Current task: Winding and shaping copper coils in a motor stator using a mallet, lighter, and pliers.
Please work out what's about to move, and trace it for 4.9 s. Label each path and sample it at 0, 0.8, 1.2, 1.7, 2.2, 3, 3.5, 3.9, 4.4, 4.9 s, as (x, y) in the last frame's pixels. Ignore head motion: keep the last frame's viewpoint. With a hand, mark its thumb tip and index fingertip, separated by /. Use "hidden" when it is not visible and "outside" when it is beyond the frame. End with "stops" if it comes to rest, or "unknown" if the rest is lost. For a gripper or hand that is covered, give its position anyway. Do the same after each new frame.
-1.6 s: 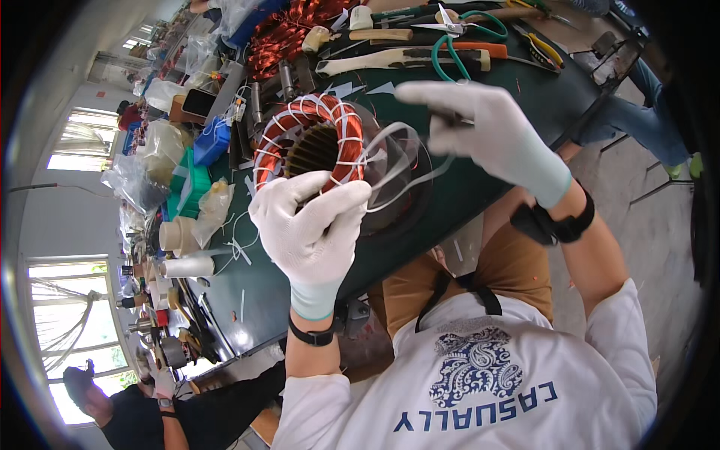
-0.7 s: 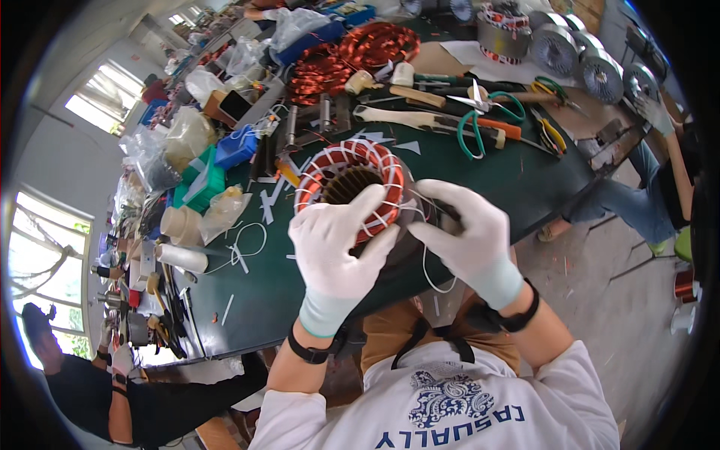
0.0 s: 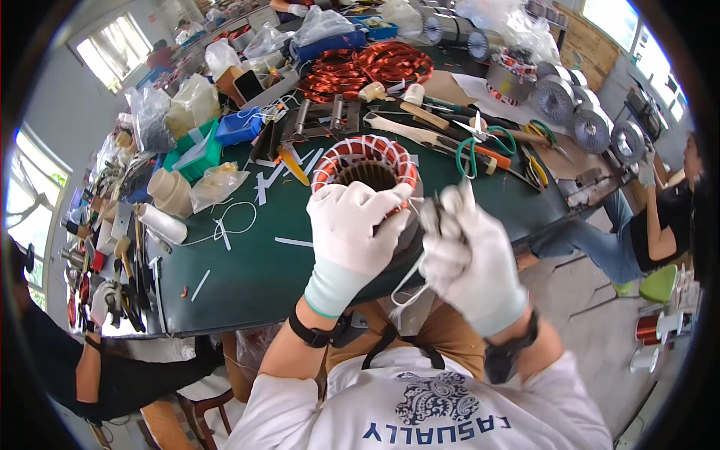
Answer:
green-handled scissors: (479, 139) (479, 139) (479, 139) (492, 120) (478, 246) (443, 250) (480, 178) (483, 172) stops
white lacing cord: (409, 281) (404, 255) (409, 277) (382, 235) (366, 246) (378, 241) (340, 283) (332, 236) (254, 29) hidden
left hand: (396, 211)/(405, 193) (426, 304)/(435, 290) (346, 295)/(356, 274) (367, 210)/(381, 190) (364, 252)/(349, 231) (384, 254)/(380, 255) (307, 270)/(313, 266) (378, 306)/(378, 301) (259, 23)/(247, 12) (290, 82)/(276, 64)
right hand: (465, 180)/(453, 213) (426, 316)/(413, 290) (487, 160)/(504, 122) (494, 127)/(489, 103) (491, 272)/(463, 249) (452, 281)/(423, 256) (492, 181)/(491, 144) (367, 380)/(374, 364) (461, 228)/(454, 233) (458, 247)/(451, 246)

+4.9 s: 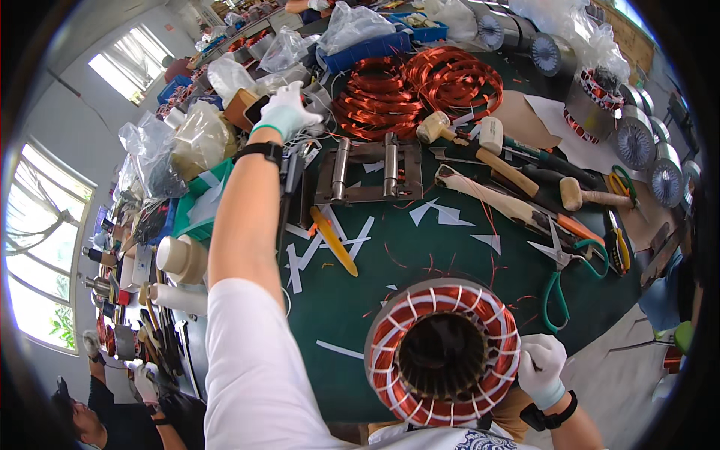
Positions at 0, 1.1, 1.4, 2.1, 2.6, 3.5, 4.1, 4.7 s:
yellow lighter with orange top: hidden outside outside (461, 448) (458, 440) (466, 442) (462, 443) (490, 447)
left hand: (313, 110)/(292, 86) outside/(449, 400) outside/(458, 431) (416, 431)/(437, 376) (396, 429)/(432, 372) (398, 432)/(429, 372) (405, 431)/(436, 377) (427, 427)/(435, 406)
right hand: (522, 351)/(515, 352) (549, 386)/(527, 367) outside/(463, 433) (463, 399)/(438, 441) (460, 392)/(445, 434) (473, 393)/(451, 435) (473, 392)/(445, 434) (491, 414)/(465, 443)

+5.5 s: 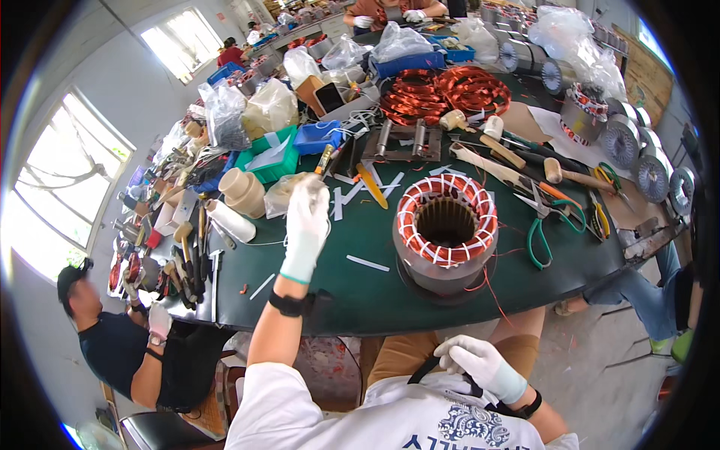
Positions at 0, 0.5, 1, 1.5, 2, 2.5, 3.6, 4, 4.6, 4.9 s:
motor stator with copper windings: (446, 231) (446, 231) (446, 231) (446, 231) (446, 231) (449, 229) (447, 221) (448, 219) stops
green-handled scissors: (546, 217) (546, 217) (546, 217) (546, 217) (546, 217) (541, 219) (560, 274) (525, 258) (514, 268) (531, 274)
left hand: (320, 194)/(318, 184) (373, 280)/(379, 281) (390, 302)/(390, 302) (391, 302)/(397, 301) (435, 203)/(439, 187) (436, 264)/(445, 243) (423, 272)/(434, 236) (430, 269)/(440, 237) stops
right hand: (453, 350)/(436, 354) (596, 378)/(570, 391) (625, 402)/(600, 428) unknown

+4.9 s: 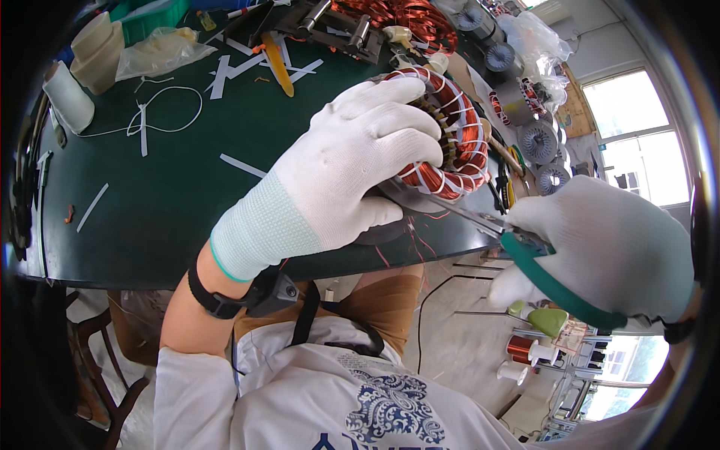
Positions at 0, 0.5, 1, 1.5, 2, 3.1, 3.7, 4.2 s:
motor stator with copper windings: (439, 141) (428, 145) (428, 143) (406, 151) (406, 151) (406, 151) (408, 150) (358, 126)
green-handled scissors: (512, 238) (529, 289) (516, 243) (491, 150) (479, 154) stops
left hand: (379, 203)/(432, 161) (370, 203)/(431, 132) (373, 212)/(424, 147) (299, 194)/(309, 151) (204, 244)/(215, 199) (202, 269)/(213, 224) (433, 190)/(416, 159) (416, 151)/(387, 157)
right hand: (504, 283)/(529, 259) (530, 291)/(513, 279) (525, 261)/(502, 233) (501, 158)/(508, 136) (442, 210)/(441, 187) (437, 226)/(429, 202) (443, 236)/(439, 205) (405, 246)/(380, 248)

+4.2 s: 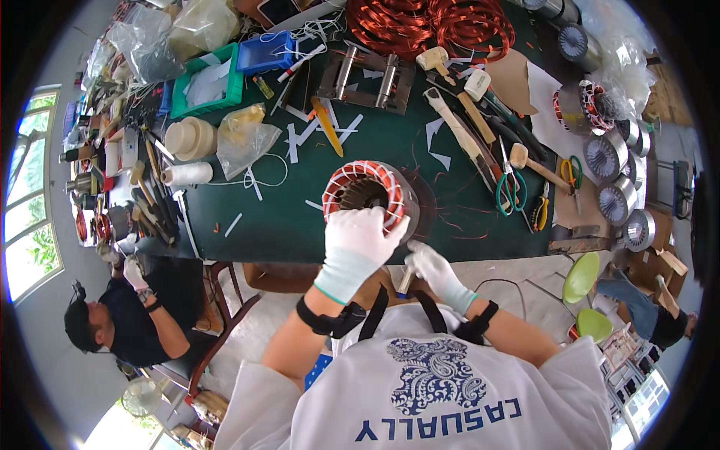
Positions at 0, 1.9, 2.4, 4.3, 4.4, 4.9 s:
motor stator with copper windings: (369, 202) (398, 218) stops
left hand: (402, 220)/(378, 229) (376, 199)/(390, 184) (158, 155)/(178, 144) (404, 197)/(404, 190) (405, 188)/(407, 184) (385, 216)/(401, 195)
right hand: (417, 254)/(407, 248) (426, 194)/(424, 171) (552, 267)/(542, 253) (528, 217)/(541, 206) (496, 243)/(504, 229) (419, 283)/(415, 273)

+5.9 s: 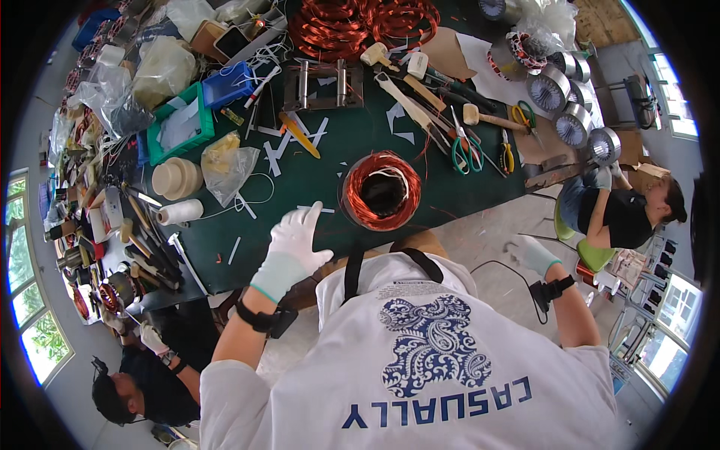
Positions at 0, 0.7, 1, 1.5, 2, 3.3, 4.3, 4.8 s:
flat wooden stick with black tape: (413, 110) (413, 110) (413, 110) (413, 110) (413, 110) (423, 102) (618, 87) (430, 155)
left hand: (322, 235)/(319, 205) (406, 203)/(391, 191) (404, 206)/(395, 201) (384, 186)/(389, 170) (389, 168)/(380, 165) (416, 210)/(402, 195) (428, 214)/(405, 207) (413, 211)/(399, 217)
right hand: (509, 254)/(505, 247) (470, 207)/(460, 203) (514, 217)/(510, 213) (465, 203)/(453, 191) (406, 191)/(405, 152) (442, 130)/(442, 132) (574, 86)/(565, 60) (470, 180)/(458, 154)

